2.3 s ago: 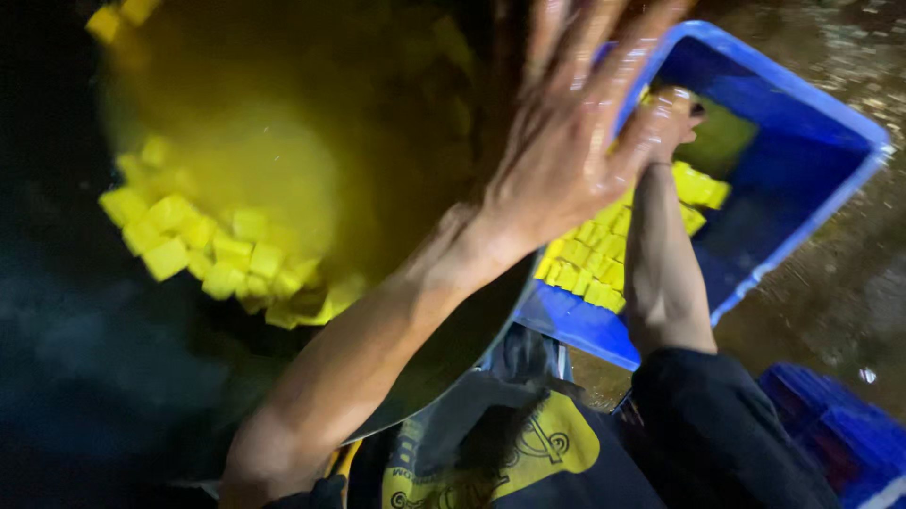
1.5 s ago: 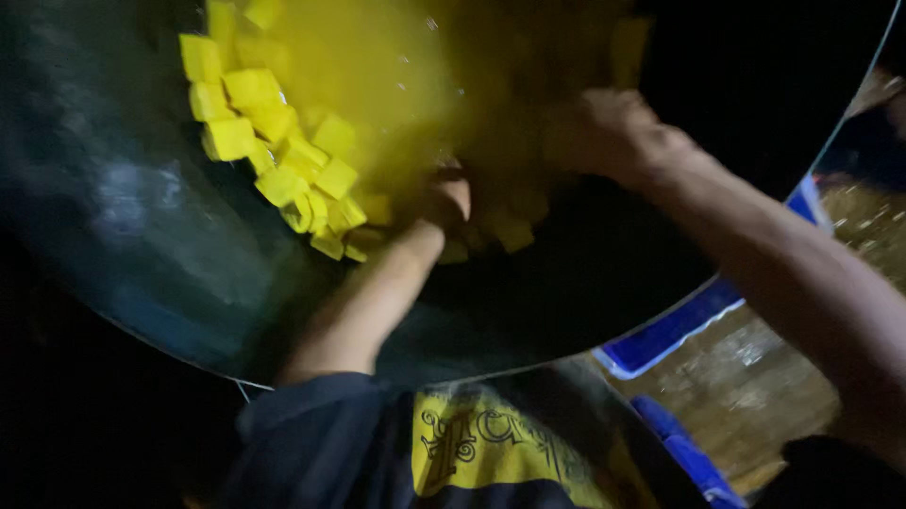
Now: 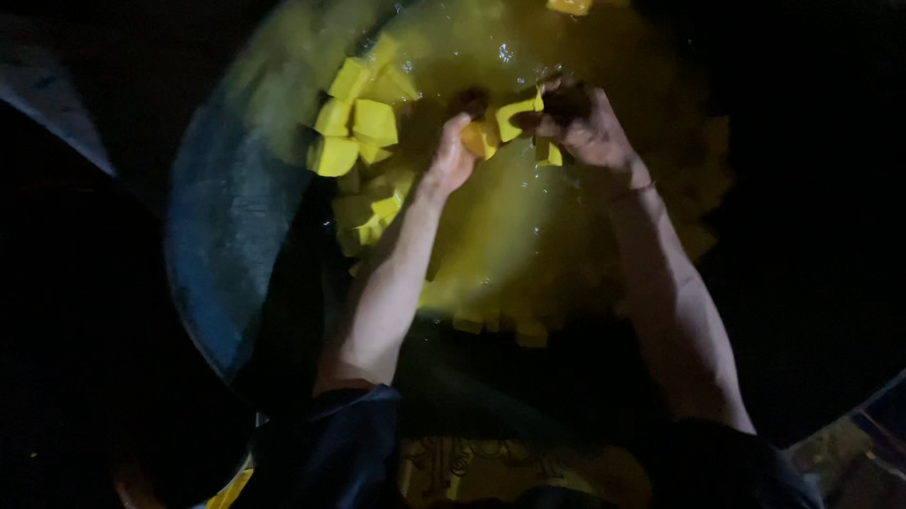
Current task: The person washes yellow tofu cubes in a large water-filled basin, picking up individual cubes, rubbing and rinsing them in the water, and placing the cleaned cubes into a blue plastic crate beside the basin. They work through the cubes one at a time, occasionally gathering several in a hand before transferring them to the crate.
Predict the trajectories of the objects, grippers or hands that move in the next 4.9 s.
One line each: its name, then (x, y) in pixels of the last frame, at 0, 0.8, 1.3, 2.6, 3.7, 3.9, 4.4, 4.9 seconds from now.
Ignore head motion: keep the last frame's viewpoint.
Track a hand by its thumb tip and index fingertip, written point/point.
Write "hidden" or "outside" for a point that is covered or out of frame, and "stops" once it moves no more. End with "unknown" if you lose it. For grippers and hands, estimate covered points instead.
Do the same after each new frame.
handful of yellow tofu cubes: (503, 124) (514, 135) (507, 164) outside hidden hidden hidden hidden
left hand: (455, 112)/(488, 91) (473, 111)/(514, 93) (488, 121)/(520, 123) outside/(870, 457) (449, 243)/(458, 222) (437, 238)/(438, 234) (451, 191)/(461, 185) (464, 180)/(487, 162)
right hand: (528, 125)/(532, 98) (565, 1)/outside outside outside/(791, 496) (644, 346)/(660, 312) (553, 266)/(559, 243) (599, 231)/(600, 207) (632, 85)/(645, 60)

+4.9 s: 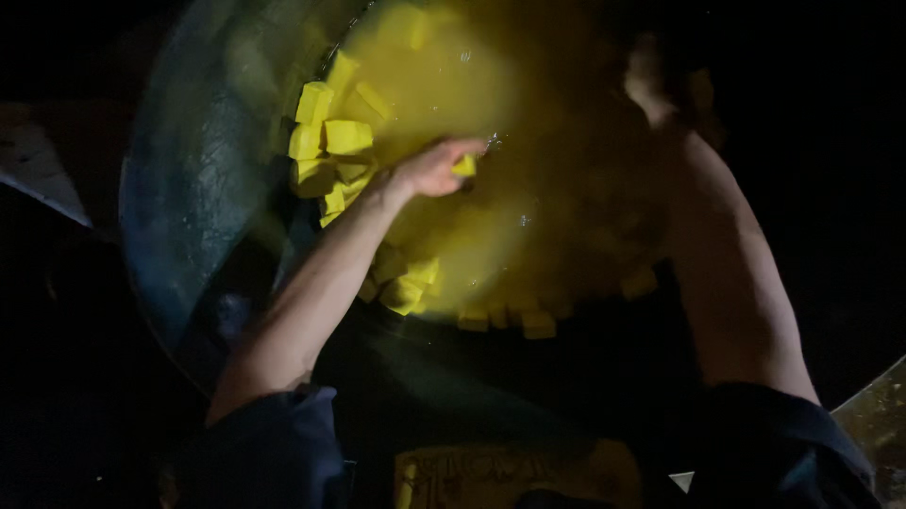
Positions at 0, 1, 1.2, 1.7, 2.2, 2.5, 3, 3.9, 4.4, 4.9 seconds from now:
handful of yellow tofu cubes: (463, 165) (487, 133) (488, 126) (462, 122) (522, 97) (658, 140) (790, 404) hidden hidden hidden
left hand: (462, 178)/(483, 156) (457, 115)/(489, 105) (457, 104)/(485, 95) (425, 103)/(457, 90) (499, 65)/(522, 51) (634, 64)/(686, 56) (865, 408)/outside (488, 296)/(496, 268) (523, 308)/(537, 285) (477, 231)/(483, 207)
right hand: (606, 50)/(616, 21) (567, 52)/(586, 22) (585, 46)/(609, 15) (495, 30)/outside (536, 115)/(540, 77) (647, 194)/(761, 85) (775, 414)/(811, 392) (661, 300)/(691, 250) (589, 238)/(597, 202) (568, 138)/(567, 100)

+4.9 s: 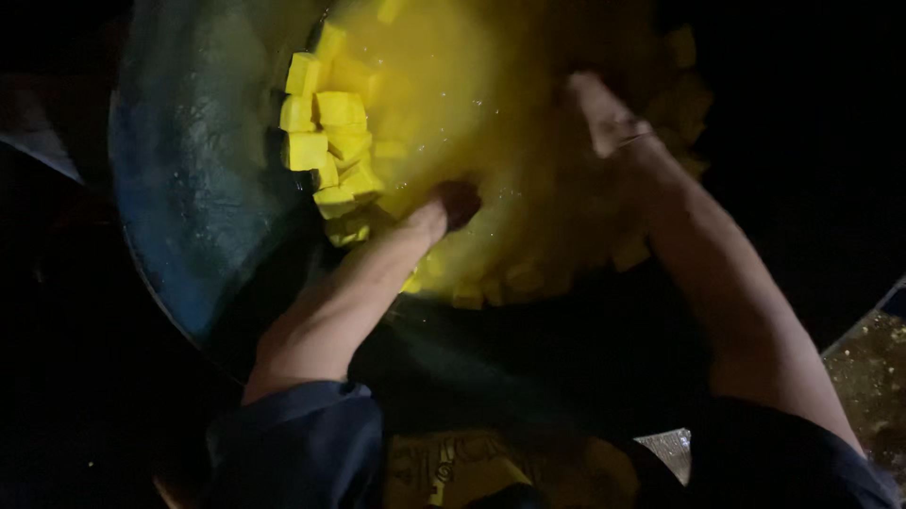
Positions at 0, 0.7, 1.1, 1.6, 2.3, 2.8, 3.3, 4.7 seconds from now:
large dark metal basin: (498, 120) (498, 120) (498, 120) (498, 120) (498, 120) (498, 120) (498, 120) (499, 242)
handful of yellow tofu cubes: hidden (482, 112) (475, 105) (476, 112) (507, 75) (825, 382) (676, 334) hidden
left hand: (466, 215)/(472, 193) (466, 76)/(484, 75) (449, 79)/(472, 65) (468, 101)/(478, 81) (469, 44)/(501, 17) (794, 369)/(801, 268) (613, 378)/(637, 347) (612, 402)/(615, 386)
right hand: (549, 121)/(549, 87) (542, 74)/(519, 76) (474, 40)/(481, 15) (417, 2)/outside (511, 93)/(514, 53) (798, 385)/(808, 331) (689, 317)/(694, 340) (776, 344)/(870, 315)

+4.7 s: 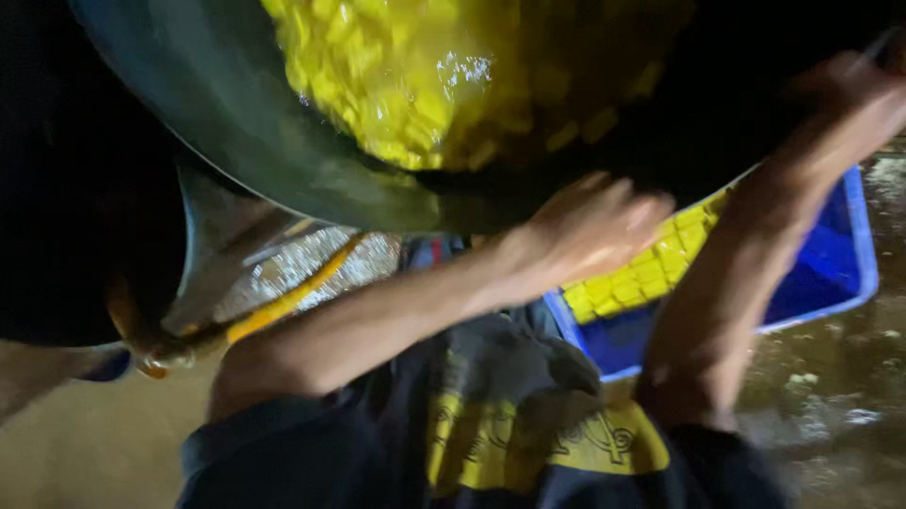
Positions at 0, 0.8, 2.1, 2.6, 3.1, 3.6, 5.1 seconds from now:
large dark metal basin: (474, 21) outside stops
handful of yellow tofu cubes: hidden hidden outside outside (501, 1) outside hidden
left hand: (632, 233)/(635, 212) (476, 151)/(485, 134) outside outside outside outside (451, 98)/(461, 97)
right hand: (840, 50)/outside (533, 73)/(533, 51) outside outside outside outside (477, 107)/(493, 63)

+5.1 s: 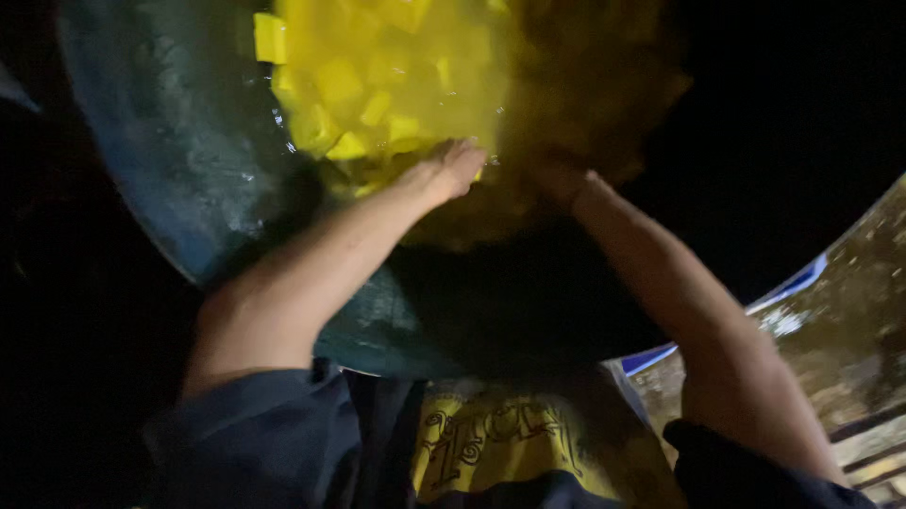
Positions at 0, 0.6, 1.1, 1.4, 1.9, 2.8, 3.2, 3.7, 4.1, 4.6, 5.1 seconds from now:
handful of yellow tofu cubes: hidden hidden (491, 25) (471, 21) (370, 8) outside (689, 60) (640, 323) (563, 306) hidden hidden
left hand: (474, 160)/(477, 153) (448, 97)/(468, 75) (456, 4)/outside (441, 6)/outside outside outside (687, 4)/outside (719, 304)/(743, 289) unknown
right hand: (508, 171)/(518, 126) (524, 38)/outside (532, 28)/outside (509, 16)/outside (496, 91)/(505, 77) outside (703, 120)/(743, 26) (656, 334)/(647, 309) (556, 278)/(570, 273) (520, 157)/(533, 122) (538, 105)/(546, 82)

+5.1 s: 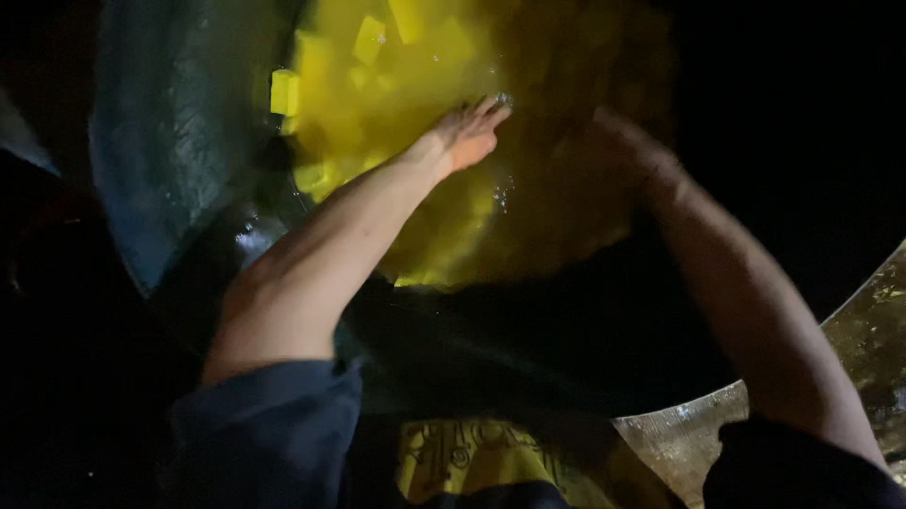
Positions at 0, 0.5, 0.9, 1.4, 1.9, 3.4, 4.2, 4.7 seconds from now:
handful of yellow tofu cubes: hidden (481, 99) (495, 95) (481, 117) (470, 106) (769, 428) hidden hidden
left hand: (480, 145)/(491, 128) (486, 106)/(484, 72) (464, 72)/(478, 58) (440, 95)/(476, 79) (432, 89)/(465, 77) (760, 404)/(783, 381) (643, 345)/(667, 328) (417, 207)/(419, 197)
right hand: (557, 164)/(567, 141) (535, 66)/(551, 45) (519, 94)/(513, 86) (485, 34)/(509, 10) (483, 4)/outside (769, 442)/(771, 406) (648, 330)/(662, 318) (492, 217)/(491, 191)

